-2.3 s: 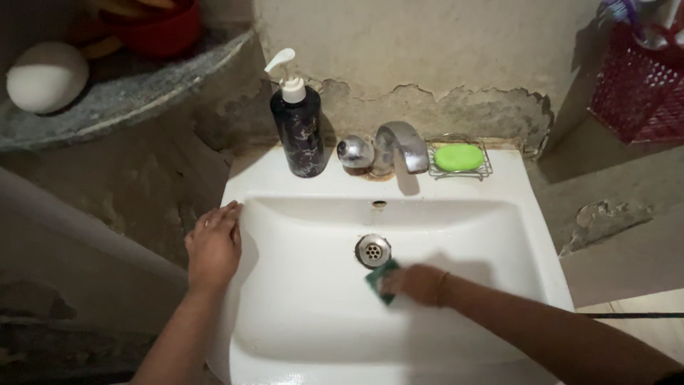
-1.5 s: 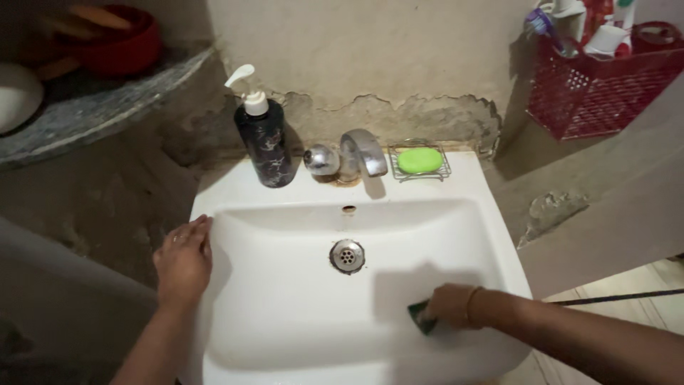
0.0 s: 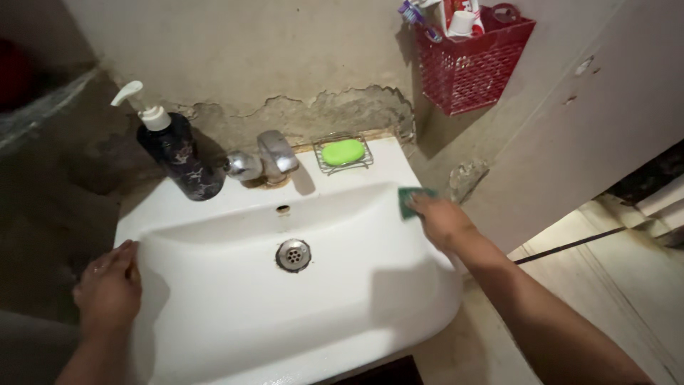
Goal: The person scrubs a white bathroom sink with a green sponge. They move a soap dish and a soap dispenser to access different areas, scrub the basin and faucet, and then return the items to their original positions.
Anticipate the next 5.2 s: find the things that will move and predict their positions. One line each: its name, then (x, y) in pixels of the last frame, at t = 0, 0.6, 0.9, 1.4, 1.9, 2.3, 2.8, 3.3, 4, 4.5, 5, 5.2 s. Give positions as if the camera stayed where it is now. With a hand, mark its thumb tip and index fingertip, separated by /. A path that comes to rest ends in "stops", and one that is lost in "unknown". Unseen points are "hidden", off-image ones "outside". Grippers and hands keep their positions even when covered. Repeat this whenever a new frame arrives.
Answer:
green scouring sponge: (415, 202) (436, 293) (421, 279) (324, 333) (179, 365) (206, 356) (419, 261) (402, 166) (387, 165) (362, 155) (354, 148) (355, 146)
wire soap dish with green soap bar: (343, 154) (343, 154) (343, 154) (343, 154) (343, 154) (343, 154) (343, 154) (343, 154) (344, 166) (314, 231) outside outside
left hand: (132, 263)/(131, 245) (135, 262)/(134, 244) (139, 264)/(138, 246) (135, 263)/(138, 245) (136, 262)/(139, 248) (137, 265)/(139, 250) (142, 259)/(140, 245) (331, 195)/(336, 197) (320, 176)/(326, 179) (273, 244)/(281, 246) outside outside
right hand: (426, 215)/(414, 210) (443, 310)/(423, 301) (424, 291)/(423, 291) (336, 334)/(349, 334) (207, 361)/(185, 366) (228, 354)/(195, 371) (427, 268)/(424, 271) (409, 170)/(399, 168) (404, 172)/(383, 165) (366, 158)/(355, 155) (360, 157)/(346, 150) (363, 159)/(348, 151)

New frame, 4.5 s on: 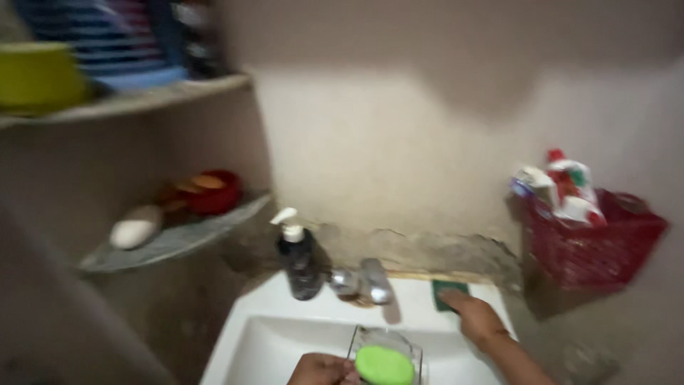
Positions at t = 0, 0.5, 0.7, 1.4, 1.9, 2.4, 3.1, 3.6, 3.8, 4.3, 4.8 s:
green scouring sponge: (449, 295) (442, 285) (443, 282) (445, 281) (434, 283) (456, 289) (429, 330) (416, 329) (485, 295) (462, 303) (447, 327)
wire soap dish with green soap bar: (385, 365) (186, 263) (147, 219) (167, 215) (156, 216) (149, 218) stops
left hand: (342, 365)/(349, 369) (126, 288)/(142, 286) (99, 240)/(114, 238) (126, 226)/(130, 230) (120, 238)/(110, 251) (356, 340)/(348, 344) (371, 324)/(368, 313) (353, 319)/(352, 306) (338, 308)/(337, 291) (331, 309)/(329, 290) (326, 320)/(325, 291)
right hand: (452, 300)/(441, 292) (447, 296)/(433, 284) (450, 299)/(435, 284) (459, 297)/(441, 281) (444, 298)/(427, 285) (467, 304)/(455, 286) (455, 339)/(428, 325) (444, 337)/(418, 324) (494, 310)/(471, 292) (459, 313)/(442, 303) (460, 345)/(435, 332)

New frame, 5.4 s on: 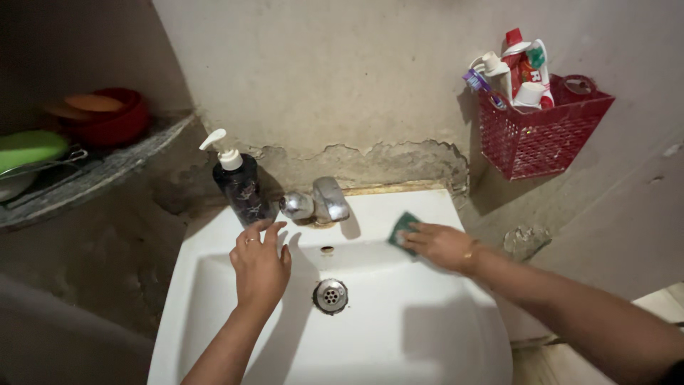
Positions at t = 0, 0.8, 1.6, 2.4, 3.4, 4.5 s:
green scouring sponge: (405, 232) (360, 238) (418, 197) (361, 244) (398, 253) (386, 202)
left hand: (286, 251)/(282, 224) (292, 229)/(287, 201) (287, 248)/(281, 213) (291, 247)/(288, 229) (311, 251)/(309, 229) (301, 254)/(300, 231)
right hand: (419, 250)/(398, 240) (388, 251)/(361, 245) (409, 209)/(403, 207) (387, 246)/(368, 240) (407, 260)/(393, 254) (388, 212)/(380, 208)

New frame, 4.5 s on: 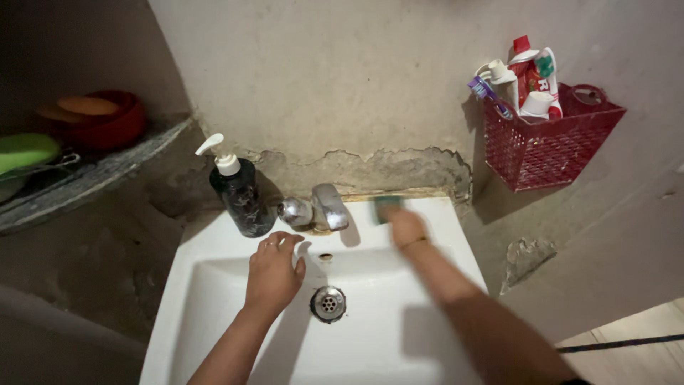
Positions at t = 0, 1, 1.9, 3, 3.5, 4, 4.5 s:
green scouring sponge: (388, 207) (477, 337) (329, 344) (368, 364) (251, 312) (226, 292) (189, 280)
left hand: (300, 262)/(299, 238) (256, 285)/(258, 260) (162, 292)/(161, 274) (200, 285)/(200, 270) (167, 297)/(170, 277) (146, 310)/(148, 292) (122, 313)/(124, 291)
right hand: (391, 218)/(382, 214) (489, 351)/(484, 347) (349, 342)/(338, 345) (380, 362)/(373, 367) (265, 320)/(250, 314) (232, 306)/(224, 305) (216, 287)/(199, 282)

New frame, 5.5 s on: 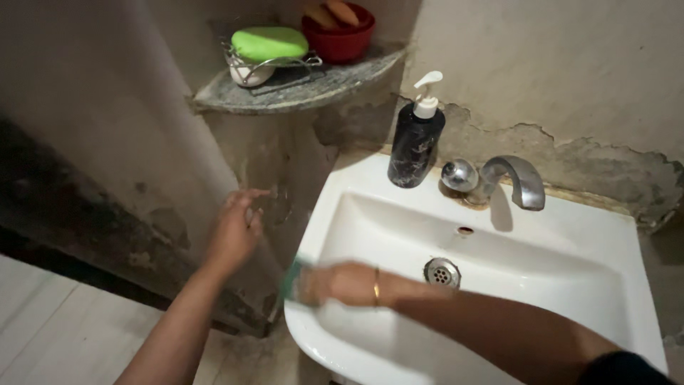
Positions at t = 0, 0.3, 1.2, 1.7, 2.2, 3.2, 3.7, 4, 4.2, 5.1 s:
green scouring sponge: (296, 281) (288, 325) (371, 355) (323, 287) (365, 318) (332, 246) (342, 287) (398, 250) (348, 252) (417, 260)
left hand: (256, 214)/(263, 192) (270, 214)/(279, 195) (297, 210)/(304, 191) (314, 208)/(322, 192) (296, 211)/(302, 195) (294, 214)/(298, 197) (304, 217)/(308, 197) (300, 222)/(305, 202) (303, 224)/(310, 203) (355, 226)/(362, 208)
right hand: (321, 294)/(306, 299) (324, 327)/(297, 334) (407, 359)/(379, 361) (351, 298)/(324, 291) (386, 316)/(365, 317) (347, 266)/(343, 260) (360, 295)/(349, 297) (412, 260)/(396, 255) (359, 266)/(343, 263) (419, 275)/(417, 275)

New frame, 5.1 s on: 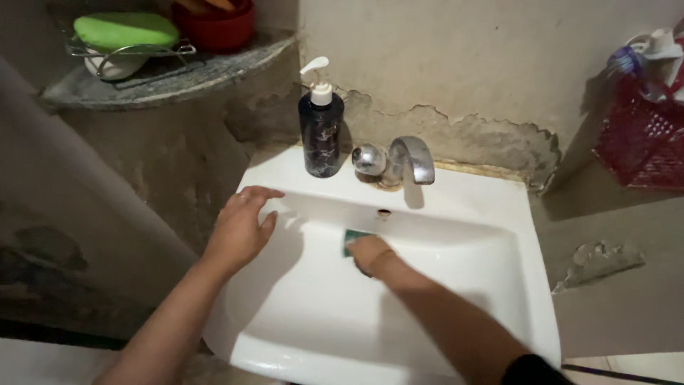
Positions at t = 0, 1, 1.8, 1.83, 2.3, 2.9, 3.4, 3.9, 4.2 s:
green scouring sponge: (356, 242) (399, 308) (315, 280) (315, 266) (286, 305) (308, 275) (301, 303) (336, 285) (413, 264)
left hand: (272, 216)/(277, 197) (273, 212)/(276, 193) (286, 211)/(290, 193) (286, 211)/(290, 193) (217, 224)/(220, 204) (198, 230)/(198, 210) (217, 231)/(218, 209) (263, 218)/(266, 199) (274, 218)/(277, 199)
right hand: (359, 256)/(358, 257) (409, 305)/(399, 312) (340, 281)/(318, 287) (336, 270)/(311, 276) (310, 303)/(291, 312) (316, 270)/(305, 278) (319, 298)/(306, 305) (353, 287)/(339, 295) (416, 274)/(408, 277)

